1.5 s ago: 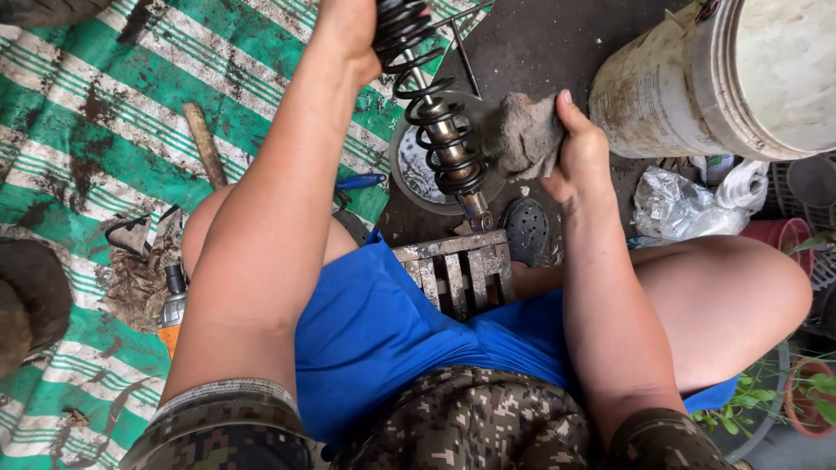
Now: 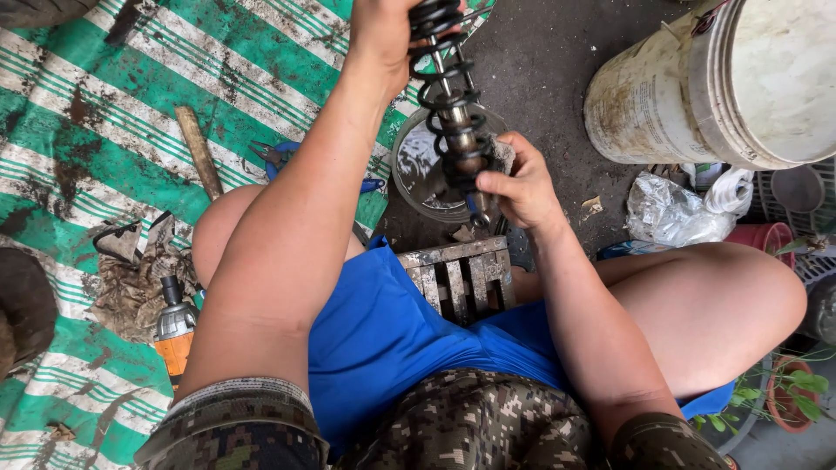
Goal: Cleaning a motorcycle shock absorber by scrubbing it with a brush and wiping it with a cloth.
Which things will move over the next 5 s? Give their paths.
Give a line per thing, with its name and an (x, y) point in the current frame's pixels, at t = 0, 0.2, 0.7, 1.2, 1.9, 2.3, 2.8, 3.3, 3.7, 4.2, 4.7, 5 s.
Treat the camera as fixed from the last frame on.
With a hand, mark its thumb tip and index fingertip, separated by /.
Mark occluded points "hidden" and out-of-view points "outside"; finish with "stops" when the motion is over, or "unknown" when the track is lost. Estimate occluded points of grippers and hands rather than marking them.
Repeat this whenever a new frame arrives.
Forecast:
shock absorber with black coil spring: (453, 104) (447, 97) (463, 89) (482, 93) (437, 69) (363, 86) (390, 83) (470, 139) (504, 125) (533, 94) (528, 101) (508, 107)
dirty grey cloth: (499, 157) (495, 156) (506, 157) (518, 147) (535, 132) (461, 191) (441, 184) stops
left hand: outside (360, 27)/(377, 24) outside outside outside outside (226, 2)/(251, 2) (296, 62)/(316, 80) (366, 74)/(377, 110) (372, 47)/(376, 86) (363, 59)/(392, 79) (365, 54)/(397, 70)
right hand: (473, 179)/(487, 150) (443, 191)/(479, 139) (462, 184)/(475, 145) (468, 197)/(483, 166) (570, 112)/(567, 121) (479, 161)/(483, 165) (599, 115)/(555, 114) (674, 176)/(661, 125) (735, 125)/(688, 103) (802, 89)/(726, 78) (782, 119)/(726, 112) (664, 166)/(676, 131)

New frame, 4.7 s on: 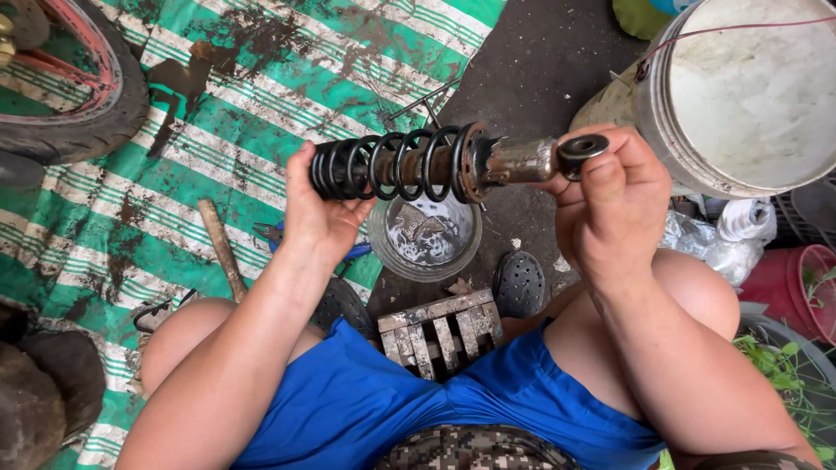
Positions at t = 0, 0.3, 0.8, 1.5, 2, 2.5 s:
shock absorber with black coil spring: (431, 164) (422, 170) (391, 175) (264, 125) (262, 130) (243, 129)
round grey bowl: (425, 228) (425, 228) (425, 228) (425, 228) (419, 217) (423, 207)
left hand: (304, 148)/(340, 155) (311, 141)/(348, 145) (261, 103)/(313, 117) (176, 77)/(151, 40) (276, 104)/(205, 45) (236, 103)/(166, 56)
right hand: (610, 164)/(583, 156) (523, 215)/(539, 181) (492, 281)/(495, 220) (444, 226)/(450, 175) (452, 248)/(466, 235) (477, 251)/(463, 197)

